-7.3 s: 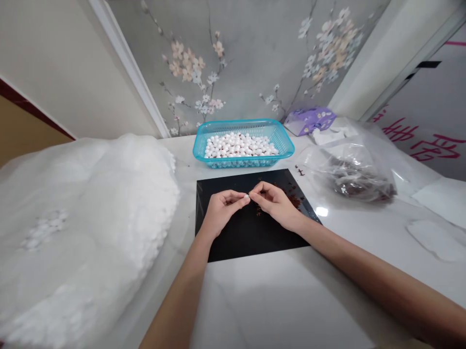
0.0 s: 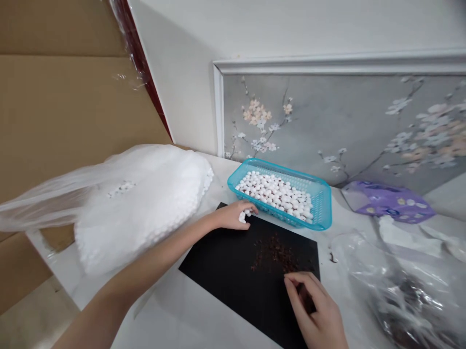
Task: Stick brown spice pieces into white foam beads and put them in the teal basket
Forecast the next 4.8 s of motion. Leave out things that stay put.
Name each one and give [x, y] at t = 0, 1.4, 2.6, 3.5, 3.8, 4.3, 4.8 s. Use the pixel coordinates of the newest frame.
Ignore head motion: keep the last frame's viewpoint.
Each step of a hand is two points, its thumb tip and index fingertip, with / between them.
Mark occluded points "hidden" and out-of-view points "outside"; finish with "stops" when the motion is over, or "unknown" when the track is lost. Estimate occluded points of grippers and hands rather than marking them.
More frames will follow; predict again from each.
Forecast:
white foam bead: hidden hidden [232, 212] [251, 235] [260, 253] stops
left hand: [247, 226]/[258, 216] [226, 196]/[230, 196] [235, 214]/[231, 206] [251, 237]/[249, 234] [261, 258]/[262, 251] stops
right hand: [288, 282]/[286, 283] [252, 262]/[254, 257] [263, 264]/[258, 258] [264, 263]/[263, 258] [270, 262]/[269, 255] [269, 257]/[267, 260] [268, 256]/[267, 260]

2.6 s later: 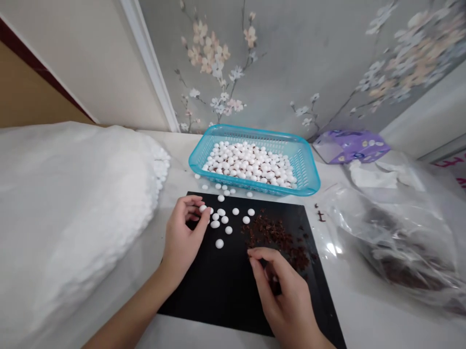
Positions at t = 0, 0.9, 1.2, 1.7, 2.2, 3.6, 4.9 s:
white foam bead: [203, 208] [235, 236] [252, 256] [253, 252] [253, 252] [266, 168] hidden
small brown spice piece: hidden [252, 256] [259, 249] [261, 260] [260, 255] hidden hidden
left hand: [207, 210]/[200, 201] [236, 240]/[233, 235] [255, 263]/[254, 252] [255, 260]/[257, 250] [254, 259]/[257, 252] [196, 190]/[197, 172] [225, 215]/[228, 202]
right hand: [258, 266]/[251, 260] [259, 264]/[257, 260] [267, 262]/[264, 254] [266, 258]/[263, 262] [264, 255]/[262, 259] [269, 178]/[271, 175] [268, 272]/[263, 260]

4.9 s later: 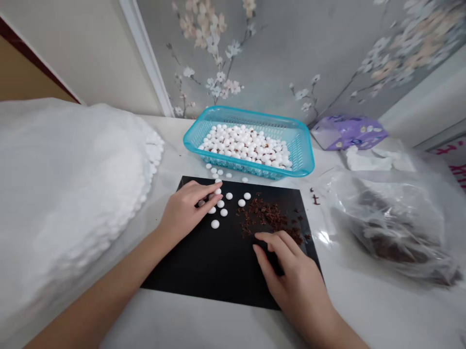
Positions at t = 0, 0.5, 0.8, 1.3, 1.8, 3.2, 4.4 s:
white foam bead: [218, 191] [212, 186] [255, 232] [253, 226] [254, 233] [262, 211] hidden
left hand: [218, 197]/[222, 184] [216, 196]/[220, 180] [256, 237]/[256, 229] [253, 230]/[256, 223] [255, 237]/[258, 231] [250, 227]/[257, 234] [221, 222]/[231, 217]
right hand: [260, 250]/[255, 240] [258, 238]/[251, 238] [268, 232]/[267, 236] [263, 229]/[261, 234] [263, 233]/[265, 238] [265, 215]/[268, 211] [279, 223]/[272, 219]

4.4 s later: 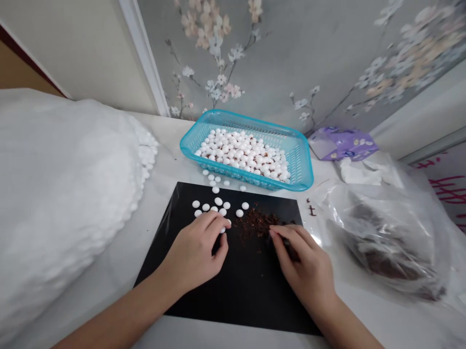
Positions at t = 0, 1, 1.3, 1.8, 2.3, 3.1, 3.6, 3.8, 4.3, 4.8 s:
white foam bead: [222, 229] [252, 257] [249, 250] [249, 248] [254, 256] [252, 254] [252, 253] [252, 252] [250, 252] [251, 256]
small brown spice piece: hidden [265, 243] [271, 234] [266, 234] [257, 249] [254, 247] [254, 246] hidden hidden hidden
left hand: [220, 235]/[230, 230] [255, 252]/[253, 253] [256, 257]/[250, 247] [254, 254]/[251, 249] [258, 260]/[257, 255] [255, 257]/[256, 252] [255, 256]/[256, 250] [255, 257]/[255, 251] [253, 256]/[255, 254] [255, 264]/[257, 252]
right hand: [279, 237]/[272, 232] [271, 248]/[268, 246] [276, 241]/[274, 241] [273, 241]/[269, 238] [264, 254]/[261, 259] [257, 261]/[258, 250] [258, 260]/[257, 250] [258, 259]/[258, 247] [255, 261]/[252, 258] [255, 263]/[253, 252]

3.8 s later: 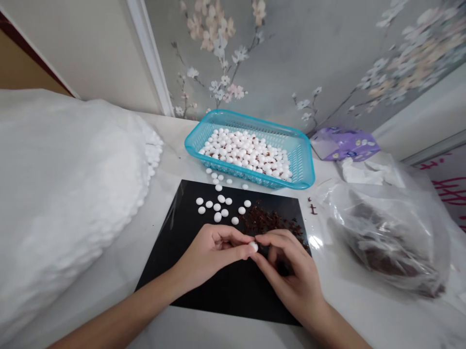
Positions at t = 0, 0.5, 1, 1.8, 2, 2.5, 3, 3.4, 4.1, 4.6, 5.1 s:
white foam bead: hidden hidden hidden hidden hidden hidden [194, 206] [191, 209] [218, 221] [239, 230] [241, 231]
left hand: [256, 250]/[257, 245] [254, 249]/[256, 249] [257, 257]/[258, 247] [252, 257]/[252, 238] [252, 255]/[250, 241] [208, 207]/[211, 209] [197, 213]/[203, 203] [191, 215]/[197, 208] [212, 215]/[215, 211] [240, 235]/[241, 227] [241, 238]/[244, 225]
right hand: [259, 254]/[259, 241] [256, 255]/[253, 252] [256, 257]/[255, 247] [254, 256]/[253, 248] [254, 256]/[250, 250] [294, 184]/[293, 169] [247, 253]/[242, 247] [234, 238]/[228, 236] [247, 241]/[239, 236] [253, 239]/[245, 238] [251, 240]/[247, 244]

